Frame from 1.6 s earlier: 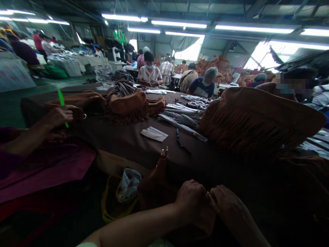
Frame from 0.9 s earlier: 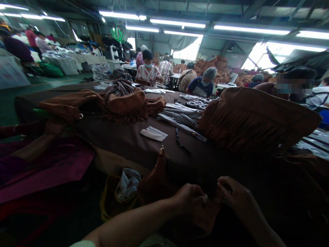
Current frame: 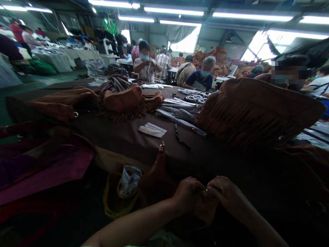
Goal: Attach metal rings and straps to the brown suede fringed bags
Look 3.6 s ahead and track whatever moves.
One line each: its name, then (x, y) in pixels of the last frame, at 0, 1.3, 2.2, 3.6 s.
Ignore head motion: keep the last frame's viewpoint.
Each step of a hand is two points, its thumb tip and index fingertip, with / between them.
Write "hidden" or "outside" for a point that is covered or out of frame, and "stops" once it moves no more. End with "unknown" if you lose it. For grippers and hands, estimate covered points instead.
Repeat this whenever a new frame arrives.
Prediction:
gold metal ring: (207, 190) (165, 151) (172, 158) (173, 157)
left hand: (204, 193)/(206, 193) (168, 157)/(168, 151) (174, 166)/(169, 158) (174, 168)/(173, 155)
right hand: (208, 188)/(209, 193) (167, 153)/(164, 148) (171, 161)/(171, 152) (174, 157)/(175, 157)

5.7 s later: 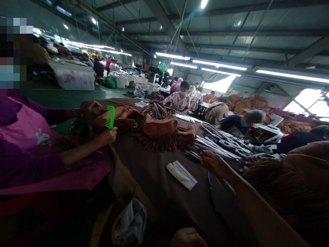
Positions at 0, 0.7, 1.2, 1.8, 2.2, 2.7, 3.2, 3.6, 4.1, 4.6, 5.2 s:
brown suede fringed bag: (177, 238) outside outside outside outside outside outside outside outside outside outside
plastic-wrapped brown strap: (227, 187) outside outside outside outside outside outside outside outside outside outside
right hand: (202, 156)/(199, 159) (213, 209)/(205, 217) outside outside outside outside outside outside outside outside outside

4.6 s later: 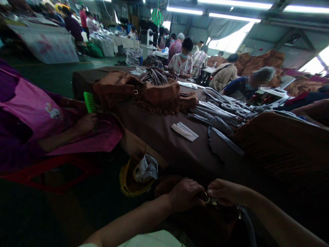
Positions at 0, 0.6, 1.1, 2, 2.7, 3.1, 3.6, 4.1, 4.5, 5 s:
brown suede fringed bag: (199, 221) (201, 225) (199, 229) (195, 227) (191, 222) (166, 190) (197, 220) (196, 222) (197, 227) (198, 235)
plastic-wrapped brown strap: (248, 224) (253, 226) (249, 238) (243, 240) hidden hidden (234, 216) (236, 218) (237, 220) (239, 230)
gold metal ring: (206, 198) (206, 196) (206, 202) (205, 203) (203, 197) (203, 197) (203, 197) (202, 195) (207, 205) (204, 211)
left hand: (209, 210)/(205, 194) (210, 204)/(200, 197) (211, 212)/(204, 200) (205, 215)/(201, 203) (207, 212)/(203, 199) (207, 212)/(202, 198) (202, 200)/(199, 194) (202, 200)/(198, 195) (209, 213)/(203, 208) (204, 219)/(198, 212)
right hand: (207, 193)/(217, 200) (207, 191)/(214, 206) (211, 199)/(217, 214) (204, 211)/(212, 220) (206, 205)/(217, 216) unknown

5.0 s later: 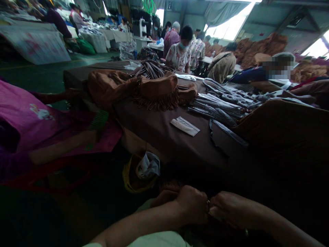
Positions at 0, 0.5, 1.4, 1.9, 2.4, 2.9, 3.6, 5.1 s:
brown suede fringed bag: (203, 230) (201, 229) (213, 222) (218, 224) (218, 217) (218, 218) (215, 217) (212, 218)
plastic-wrapped brown strap: (246, 225) (250, 236) (232, 191) (251, 180) (232, 165) (201, 146) (201, 155) (195, 156)
gold metal ring: (208, 205) (205, 198) hidden hidden hidden hidden hidden hidden
left hand: (208, 214)/(202, 207) (206, 205)/(200, 199) (197, 173)/(196, 175) (254, 191)/(241, 175) (234, 171)/(225, 159) (272, 190)/(251, 183) (257, 204)/(243, 194) (246, 192)/(237, 189)
right hand: (209, 211)/(223, 219) (203, 205)/(214, 218) (256, 209)/(244, 207) (275, 196)/(261, 189) (294, 196)/(287, 187) (269, 197)/(260, 182) (237, 197)/(238, 188) (234, 195)/(236, 189)

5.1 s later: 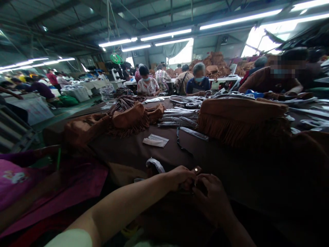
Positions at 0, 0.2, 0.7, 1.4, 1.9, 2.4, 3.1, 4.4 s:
plastic-wrapped brown strap: (156, 164) (155, 164) (155, 166) (156, 167) (156, 168) (156, 168) (157, 169) (158, 171)
left hand: (199, 179)/(194, 180) (202, 180)/(195, 181) (195, 179)/(192, 183) (197, 187)/(195, 187) (196, 187)/(194, 187) (196, 189)/(194, 189) (195, 189)/(195, 189) (196, 192)/(196, 192)
right hand: (195, 187)/(196, 180) (195, 189)/(197, 184) (195, 189)/(195, 181) (195, 192)/(195, 181) (195, 190)/(195, 182) (194, 192)/(195, 183) (194, 191)/(195, 181) (194, 195)/(194, 183)

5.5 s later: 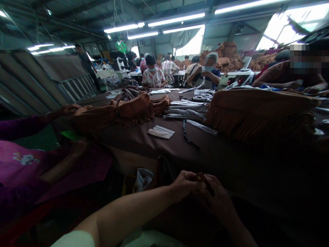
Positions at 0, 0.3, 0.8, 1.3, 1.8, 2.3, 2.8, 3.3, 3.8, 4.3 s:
brown suede fringed bag: (182, 217) (182, 213) (182, 211) (183, 207) (180, 210) (178, 210) (178, 209) (177, 210) (178, 211) (180, 213)
left hand: (205, 187)/(204, 187) (203, 182)/(202, 184) (207, 186)/(197, 183) (210, 183)/(199, 186) (203, 190)/(201, 185) (199, 190)/(195, 186) (198, 188)/(194, 184) (197, 190)/(193, 185) (197, 186)/(194, 185) (197, 184)/(196, 185)

